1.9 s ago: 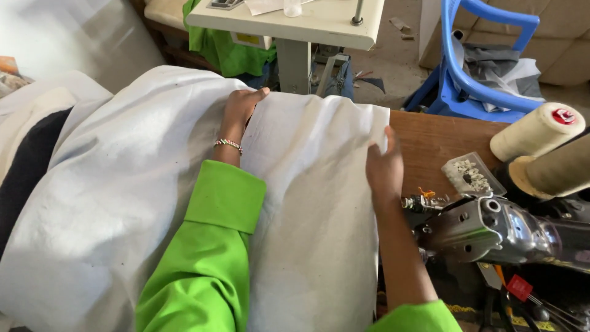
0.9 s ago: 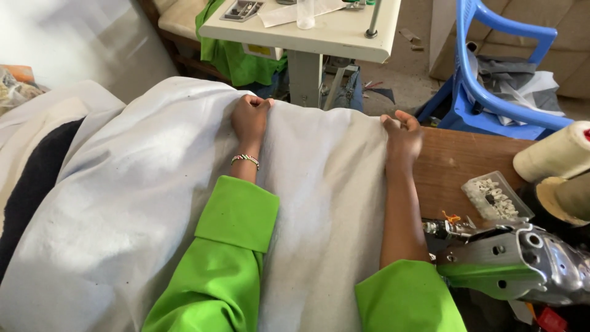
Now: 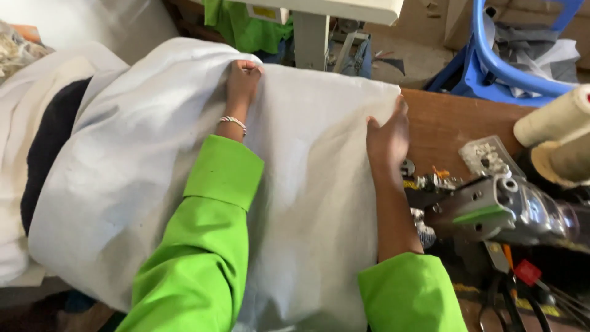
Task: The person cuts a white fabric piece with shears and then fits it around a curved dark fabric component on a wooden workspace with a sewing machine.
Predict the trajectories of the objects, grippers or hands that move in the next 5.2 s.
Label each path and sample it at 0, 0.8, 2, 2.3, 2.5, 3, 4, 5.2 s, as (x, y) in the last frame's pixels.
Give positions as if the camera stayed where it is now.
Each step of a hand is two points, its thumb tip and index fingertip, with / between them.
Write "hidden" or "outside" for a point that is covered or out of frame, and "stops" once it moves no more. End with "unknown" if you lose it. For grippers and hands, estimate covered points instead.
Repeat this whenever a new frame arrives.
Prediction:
white fabric with dark backing: (300, 194) (265, 199) (263, 193) (263, 193) (263, 193) (262, 194) (263, 196) (257, 195)
black-handled shears: hidden (468, 246) (463, 260) outside outside outside outside (343, 316)
left hand: (260, 66)/(253, 65) (181, 239)/(176, 229) (351, 216)/(340, 185) (347, 212)/(339, 183) stops
right hand: (373, 116)/(402, 95) (315, 311)/(308, 310) (467, 299)/(468, 291) outside outside outside outside outside

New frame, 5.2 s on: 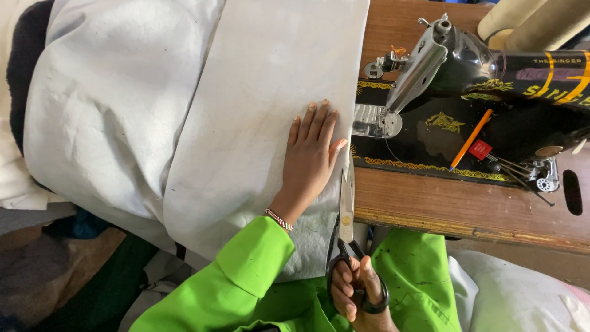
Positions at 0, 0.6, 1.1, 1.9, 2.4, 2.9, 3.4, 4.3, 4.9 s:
white fabric with dark backing: (256, 124) (259, 123) (255, 127) (254, 132) (254, 134) (252, 135) (250, 133) (248, 129) (268, 140)
black-handled shears: (347, 231) (342, 197) (344, 171) (352, 151) (355, 151) (354, 144) (351, 121) (354, 69) (360, 68)
left hand: (344, 140)/(335, 114) (334, 138)/(337, 114) (333, 140)/(335, 115) (331, 140)/(334, 121) (320, 92)/(321, 78) (331, 95)/(321, 67) (334, 94)/(320, 67) (331, 95)/(321, 66) (232, 79)/(211, 84)
right hand: (366, 259)/(348, 281) (344, 227)/(333, 242) (347, 192)/(340, 207) (365, 160)/(339, 180) (371, 163)/(345, 185) (371, 159)/(348, 178) (359, 132)/(341, 147) (361, 72)/(344, 90) (360, 69)/(346, 89)

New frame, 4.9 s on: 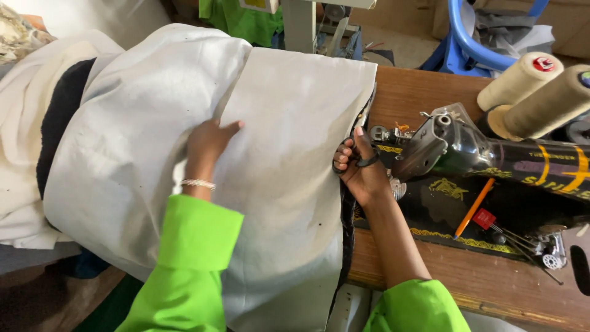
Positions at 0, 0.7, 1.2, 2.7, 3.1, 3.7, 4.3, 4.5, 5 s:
white fabric with dark backing: (272, 180) (268, 192) (275, 197) (293, 191) (300, 191) (297, 196) (294, 193) (296, 193) (290, 196)
black-handled shears: (360, 124) (364, 196) (354, 302) hidden hidden hidden (366, 271) (368, 268) (370, 225)
left hand: (242, 123)/(223, 126) (182, 296)/(177, 267) (183, 303)/(180, 297) (253, 85)/(251, 80) (262, 77)/(259, 73) (248, 79)/(242, 73) (242, 82)/(256, 80) stops
right hand: (360, 126)/(347, 142) (359, 213)/(354, 229) outside unknown

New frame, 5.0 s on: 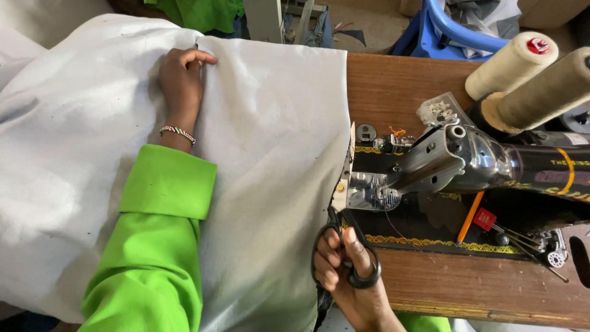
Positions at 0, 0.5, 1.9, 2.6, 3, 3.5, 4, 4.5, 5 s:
white fabric with dark backing: (263, 180) (264, 181) (250, 184) (242, 205) (240, 207) (248, 196) (254, 193) (259, 177) (265, 180)
black-handled shears: (340, 198) (342, 164) (335, 94) (337, 294) (337, 296) (339, 294) (339, 289) (343, 289) (344, 293)
left hand: (192, 61)/(213, 59) (191, 65)/(209, 57) (198, 62)/(198, 67) (144, 301)/(154, 298) (146, 207)/(150, 207) (184, 105)/(180, 104) (206, 73)/(194, 72) (218, 65)/(207, 58) (202, 64)/(198, 61)
right hand: (352, 228)/(334, 246) (361, 193)/(335, 204) (336, 101)/(324, 118) outside/(336, 315) outside (358, 330)/outside (360, 327)/outside (360, 331)/outside outside

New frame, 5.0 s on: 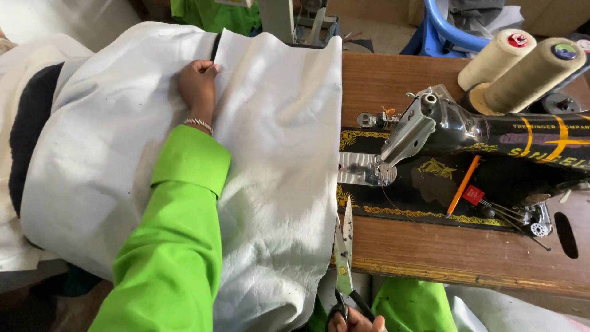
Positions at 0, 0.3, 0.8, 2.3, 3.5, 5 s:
white fabric with dark backing: (272, 175) (272, 173) (264, 172) (259, 171) (268, 174) (271, 167)
black-handled shears: (343, 279) (336, 250) (329, 210) (328, 194) (347, 256) (346, 229)
left hand: (218, 69)/(214, 66) (207, 68)/(205, 66) (200, 71)/(197, 68) (205, 84)/(194, 74) (226, 69)/(213, 70) (212, 70)/(210, 71)
right hand: (377, 316)/(342, 328) (353, 294)/(330, 299) (354, 243)/(323, 258) (335, 222)/(323, 236) (371, 289)/(342, 306) (370, 256)/(350, 279)

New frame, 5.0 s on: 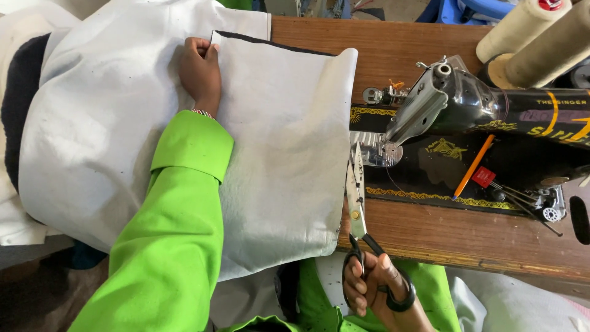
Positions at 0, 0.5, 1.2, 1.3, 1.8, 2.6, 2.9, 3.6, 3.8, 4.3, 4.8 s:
white fabric with dark backing: (277, 152) (275, 154) (274, 152) (273, 151) (270, 155) (270, 159) (269, 156) (269, 160) (267, 162) (272, 160) (279, 153)
black-handled shears: (357, 224) (356, 223) (360, 219) (354, 216) (355, 219) (340, 169) (337, 140) (336, 114) (337, 82) (324, 134) (453, 234)
left hand: (213, 47)/(210, 47) (212, 47)/(210, 48) (212, 45)/(208, 45) (212, 45)/(208, 45) (210, 46)/(202, 45) (205, 46)/(199, 44) (203, 47)/(198, 46) (203, 49)/(198, 49) (203, 50)/(198, 50) (201, 49)/(196, 48) (216, 39)/(213, 40)
right hand: (382, 254)/(359, 276) (384, 256)/(358, 277) (395, 253)/(361, 270) (388, 245)/(358, 266) (394, 250)/(356, 271) (349, 201)/(337, 214) (360, 157)/(327, 177) (346, 136)/(331, 150) (356, 94)/(325, 116) (318, 165)/(317, 185) (444, 276)/(453, 271)

